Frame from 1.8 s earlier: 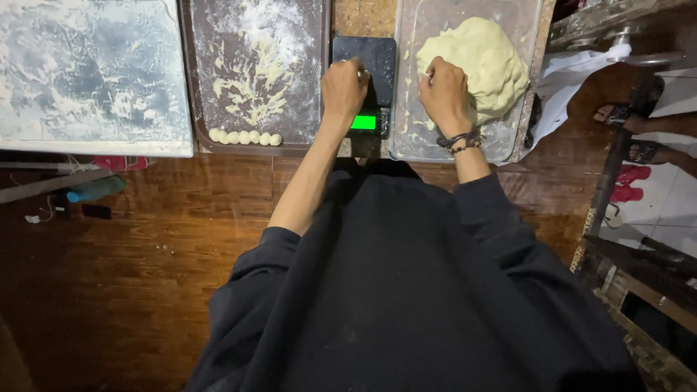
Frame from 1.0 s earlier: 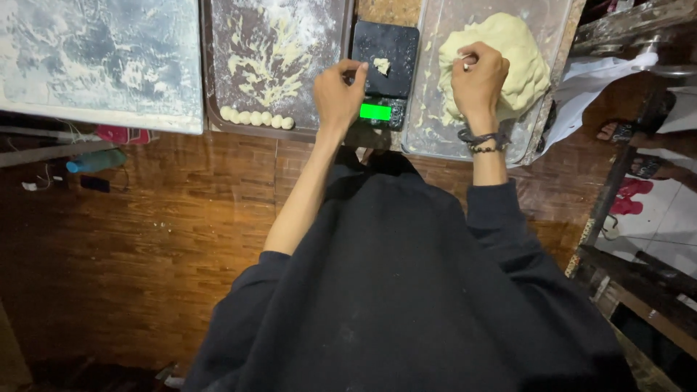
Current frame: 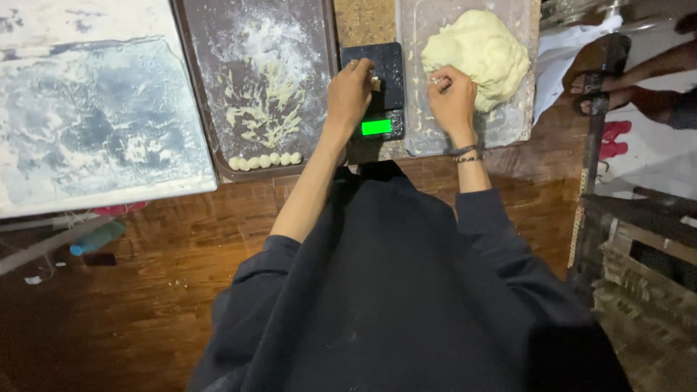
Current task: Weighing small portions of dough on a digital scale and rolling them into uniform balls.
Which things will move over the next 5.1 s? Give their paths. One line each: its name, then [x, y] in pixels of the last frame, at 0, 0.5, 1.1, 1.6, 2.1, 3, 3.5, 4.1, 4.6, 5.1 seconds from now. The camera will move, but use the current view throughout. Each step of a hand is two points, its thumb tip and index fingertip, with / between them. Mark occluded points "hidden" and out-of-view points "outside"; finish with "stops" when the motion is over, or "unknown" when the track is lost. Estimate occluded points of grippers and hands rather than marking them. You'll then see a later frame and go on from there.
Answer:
left hand: [367, 79]/[371, 69] [369, 78]/[378, 60] [382, 75]/[386, 62] [374, 101]/[377, 94] [386, 92]/[383, 82] [383, 87]/[383, 79] [385, 61]/[384, 67] [408, 78]/[404, 79] [365, 87]/[376, 87] [383, 52]/[381, 52]
right hand: [434, 84]/[429, 81] [429, 69]/[441, 59] [442, 74]/[445, 71] [444, 72]/[446, 66] [404, 91]/[404, 80] [441, 76]/[445, 65] [448, 69]/[445, 64] [406, 82]/[399, 67] [428, 78]/[435, 63] [445, 60]/[441, 64]

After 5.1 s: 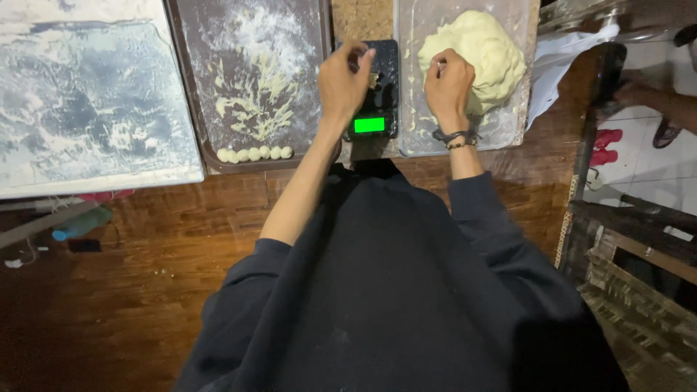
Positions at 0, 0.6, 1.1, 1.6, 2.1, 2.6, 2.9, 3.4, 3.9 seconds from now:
left hand: [373, 53]/[370, 53] [394, 71]/[395, 66] [383, 76]/[385, 71] [369, 83]/[367, 86] [364, 52]/[362, 55] [391, 68]/[389, 55] [386, 74]/[389, 70] [370, 79]/[374, 77] [366, 52]/[369, 49]
right hand: [435, 64]/[430, 67] [403, 76]/[395, 68] [405, 86]/[397, 75] [409, 81]/[409, 84] [435, 68]/[436, 65] [419, 63]/[420, 49] [404, 84]/[400, 59] [423, 76]/[435, 66] [431, 69]/[434, 71]

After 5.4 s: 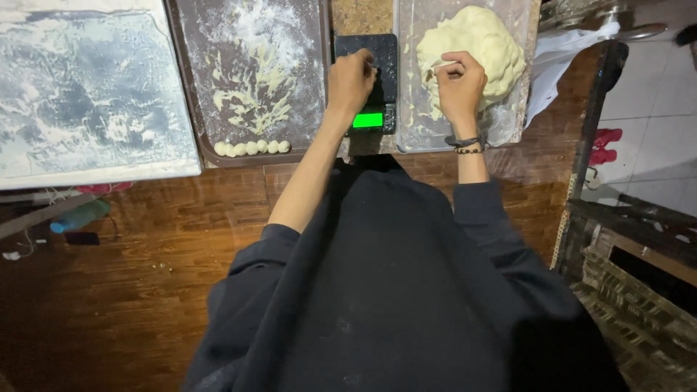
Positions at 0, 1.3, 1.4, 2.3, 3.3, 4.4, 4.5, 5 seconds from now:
left hand: [372, 69]/[373, 61] [380, 64]/[381, 54] [376, 63]/[379, 56] [359, 63]/[364, 53] [337, 46]/[337, 42] [372, 76]/[376, 58] [374, 83]/[378, 59] [381, 66]/[380, 51]
right hand: [443, 66]/[440, 60] [429, 74]/[421, 64] [433, 76]/[425, 65] [433, 75]/[429, 70] [415, 74]/[415, 76] [386, 73]/[380, 76] [392, 70]/[388, 71] [455, 65]/[451, 73]

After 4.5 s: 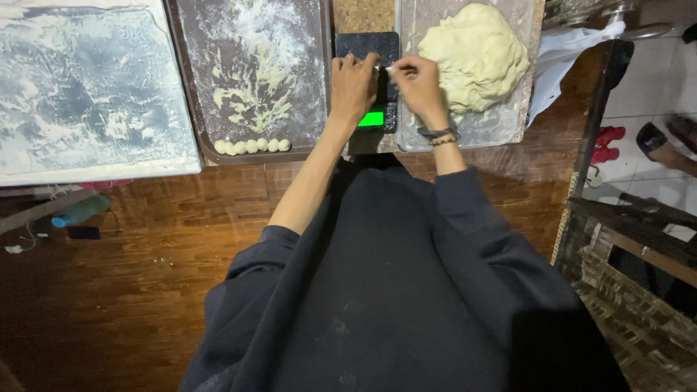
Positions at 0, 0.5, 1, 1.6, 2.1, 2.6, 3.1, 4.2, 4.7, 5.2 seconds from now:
small dough portion: [377, 70] [377, 70] [377, 70] [377, 70] [377, 70] [377, 70] [377, 70] [371, 76] [367, 112] [377, 111]
left hand: [374, 83]/[378, 60] [381, 68]/[380, 53] [346, 48]/[342, 38] [319, 81]/[318, 69] [349, 131]/[353, 120] [362, 146]/[366, 137] [358, 132]/[359, 123] [334, 128]/[337, 122] [354, 113]/[362, 101] [366, 124]/[371, 106]
right hand: [392, 71]/[388, 72] [456, 67]/[452, 74] [463, 75]/[472, 81] [392, 89]/[399, 95] [425, 104]/[434, 104] [432, 95]/[435, 92] [432, 91]/[430, 87] [363, 84]/[365, 85] [354, 132]/[357, 116] [404, 155]/[389, 139]

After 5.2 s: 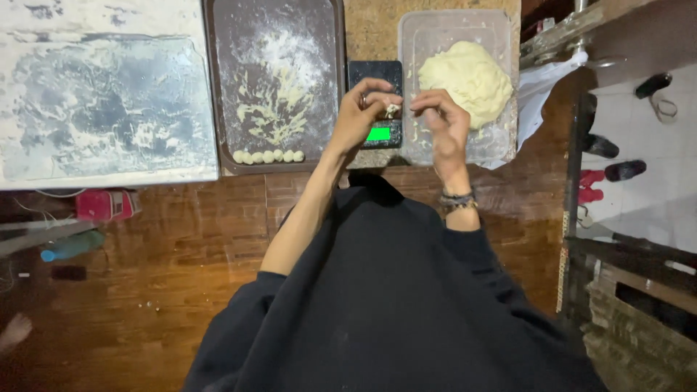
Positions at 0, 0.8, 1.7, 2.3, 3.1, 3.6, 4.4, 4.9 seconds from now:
small dough portion: [391, 109] hidden hidden hidden [387, 93] [379, 95] stops
left hand: [388, 100]/[391, 86] [357, 110]/[414, 72] [382, 121]/[440, 140] [319, 89]/[366, 56] [272, 87]/[305, 72] [269, 97]/[262, 97] [254, 116]/[263, 119] [266, 103]/[280, 106]
right hand: [426, 110]/[410, 105] [434, 154]/[437, 64] [389, 166]/[388, 104] [357, 179]/[343, 109] [362, 82]/[372, 74] [460, 62]/[462, 76] [402, 93]/[406, 98] [432, 102]/[439, 96]

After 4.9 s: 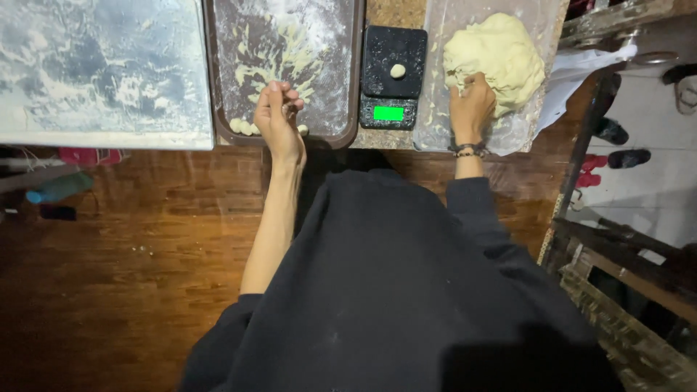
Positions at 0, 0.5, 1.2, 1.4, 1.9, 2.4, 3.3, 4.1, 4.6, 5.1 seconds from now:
small dough portion: [397, 71] [397, 71] [397, 71] [397, 71] [397, 67] [405, 90] hidden [399, 81] [381, 62] [381, 62]
left hand: [272, 84]/[288, 88] [260, 81]/[282, 82] [262, 67]/[288, 68] [263, 68]/[289, 69] [315, 78]/[325, 85] [412, 81]/[421, 72] [345, 99]/[428, 64] [229, 131]/[262, 84] [111, 173]/[124, 126] [127, 150]/[133, 117]
right hand: [457, 87]/[466, 82] [467, 80]/[463, 81] [463, 76]/[452, 75] [414, 74]/[414, 67] [395, 70]/[401, 70] [411, 105]/[416, 84] [376, 194]/[395, 106] [385, 77]/[395, 66] [666, 142]/[681, 126] unknown

